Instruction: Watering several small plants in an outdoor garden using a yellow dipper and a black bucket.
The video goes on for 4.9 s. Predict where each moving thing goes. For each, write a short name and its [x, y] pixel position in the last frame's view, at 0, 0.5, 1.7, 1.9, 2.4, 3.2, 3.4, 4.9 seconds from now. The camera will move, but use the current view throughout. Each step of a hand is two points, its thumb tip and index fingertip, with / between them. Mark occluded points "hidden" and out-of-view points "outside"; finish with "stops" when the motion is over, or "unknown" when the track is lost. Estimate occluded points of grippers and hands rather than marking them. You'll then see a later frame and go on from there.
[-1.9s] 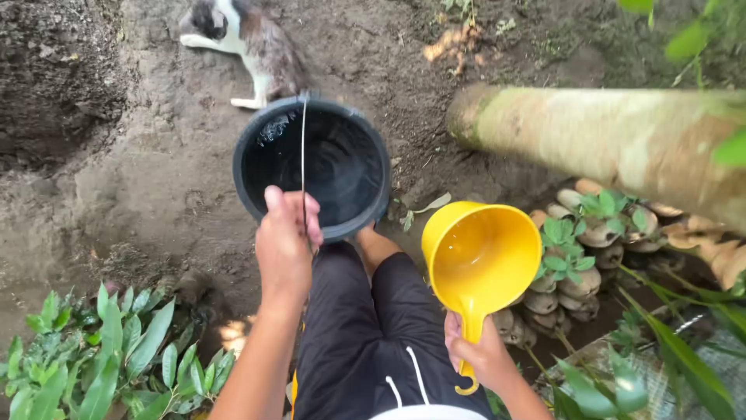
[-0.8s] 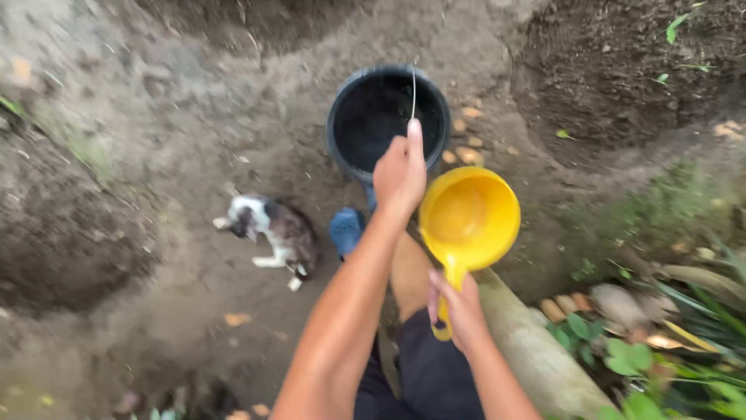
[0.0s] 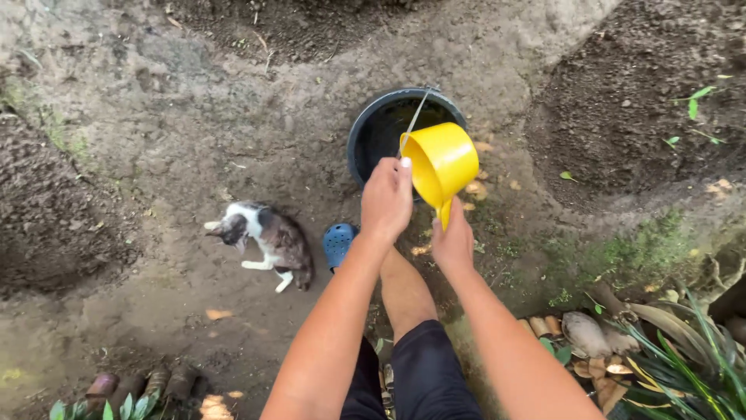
yellow plastic dipper: [439, 165] [412, 153] outside outside hidden outside outside outside
left hand: [405, 161]/[401, 170] [341, 175]/[338, 158] outside outside unknown
right hand: [437, 220]/[453, 192] [417, 202]/[423, 174] outside outside unknown

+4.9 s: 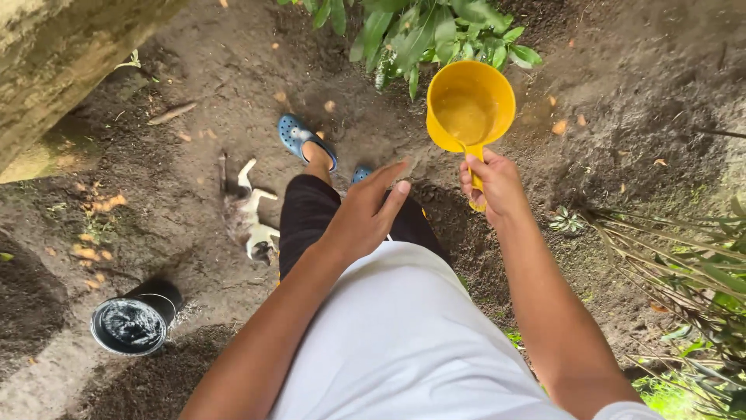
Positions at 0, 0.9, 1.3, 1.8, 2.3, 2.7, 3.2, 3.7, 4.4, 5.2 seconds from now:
yellow plastic dipper: [470, 107] [478, 73] [461, 46] [480, 18] [490, 23] outside [498, 11] [528, 24] [531, 35] [554, 43]
left hand: [407, 186]/[404, 164] [422, 169]/[417, 145] [415, 168]/[411, 145] [409, 171]/[406, 148] [409, 177]/[407, 152] [404, 178]/[403, 152] [411, 177]/[408, 151] [415, 180]/[411, 154] stops
right hand: [469, 153]/[465, 162] [486, 125]/[478, 119] [460, 86]/[453, 80] [494, 65]/[487, 53] [495, 64]/[489, 49] [493, 22]/[490, 18] [529, 48]/[520, 28] [524, 64]/[531, 44] [544, 75]/[536, 54] [571, 77]/[571, 63]

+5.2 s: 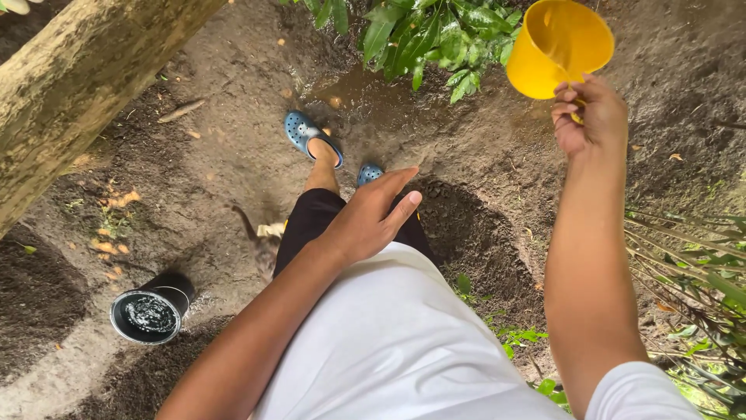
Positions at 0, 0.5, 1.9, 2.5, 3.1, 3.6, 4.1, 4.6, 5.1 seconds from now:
yellow plastic dipper: [559, 49] [555, 36] [624, 27] [535, 123] [634, 68] [559, 130] [601, 88] [550, 140] [632, 10]
left hand: [418, 197]/[415, 169] [418, 198]/[416, 170] [425, 201]/[423, 172] [432, 206]/[431, 176] [432, 208]/[429, 177] [437, 209]/[435, 179] [433, 209]/[432, 178] [440, 213]/[438, 182] [405, 222]/[401, 187]
right hand: [576, 84]/[576, 70] [544, 74]/[546, 56] [587, 72]/[628, 45] [525, 160]/[536, 136] [615, 120]/[628, 92] [538, 172]/[560, 151] [568, 138]/[600, 112] [542, 175]/[555, 153] [565, 59]/[605, 22]

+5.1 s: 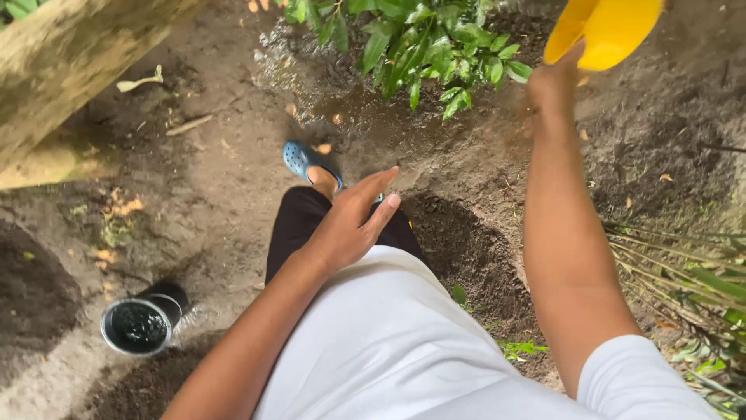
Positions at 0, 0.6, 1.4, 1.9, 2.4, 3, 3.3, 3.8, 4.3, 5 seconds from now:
yellow plastic dipper: [606, 28] [417, 123] [273, 107] [237, 122] [202, 227] [207, 273] [192, 301] [133, 374] [98, 360] [134, 339]
left hand: [396, 200]/[393, 171] [352, 187]/[351, 161] [224, 141]/[220, 106] [188, 142]/[167, 117] [209, 305]/[189, 302] [247, 358]/[238, 353] [231, 377]/[227, 372] outside outside [107, 418]/[118, 413]
right hand: [549, 72]/[583, 39] [430, 157]/[428, 139] [300, 162]/[299, 151] [279, 151]/[278, 148] [259, 203]/[252, 209] [251, 246]/[245, 246] [225, 281]/[223, 275] [149, 365]/[151, 357] [120, 350]/[112, 347] [143, 322]/[134, 329]

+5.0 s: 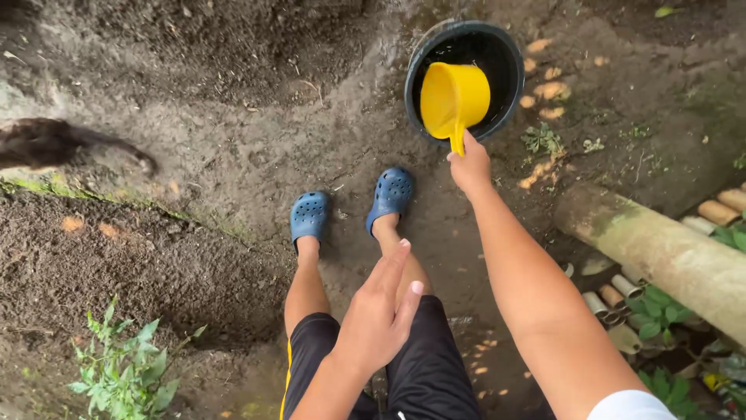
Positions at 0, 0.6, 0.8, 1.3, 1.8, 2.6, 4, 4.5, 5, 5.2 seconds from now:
yellow plastic dipper: [455, 100] [478, 119] [442, 108] outside outside outside outside outside outside outside
left hand: [417, 286]/[403, 244] [386, 319]/[367, 268] [351, 327]/[328, 276] [91, 251]/[66, 191] outside outside outside outside outside outside
right hand: [454, 154]/[463, 124] [492, 205]/[484, 186] [465, 214]/[457, 187] [142, 90]/[145, 42] outside outside outside outside outside outside

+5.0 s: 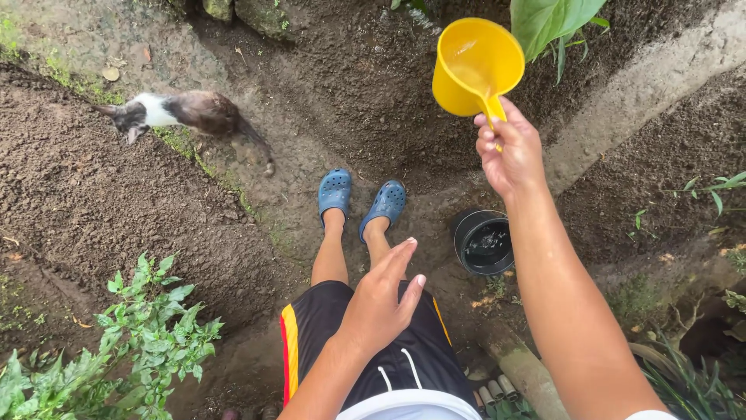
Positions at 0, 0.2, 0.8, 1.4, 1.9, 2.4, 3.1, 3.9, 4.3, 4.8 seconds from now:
yellow plastic dipper: [478, 68] [466, 83] [462, 25] [450, 73] [461, 39] [435, 75] [436, 59] [407, 14] [421, 103] [410, 110]
left hand: [422, 280]/[413, 243] [425, 280]/[414, 243] [412, 277]/[400, 242] [416, 276]/[404, 238] [414, 277]/[402, 238] [414, 278]/[402, 240] [410, 279]/[398, 241] [404, 289]/[391, 249] [407, 289]/[395, 249] [407, 300]/[395, 258]
right hand: [495, 117]/[493, 91] [479, 117]/[475, 96] [476, 72]/[473, 43] [453, 104]/[449, 91] [484, 93]/[480, 64] [441, 94]/[433, 84] [459, 118]/[456, 89] [425, 57]/[415, 32] [450, 154]/[444, 132] [430, 116]/[421, 116]

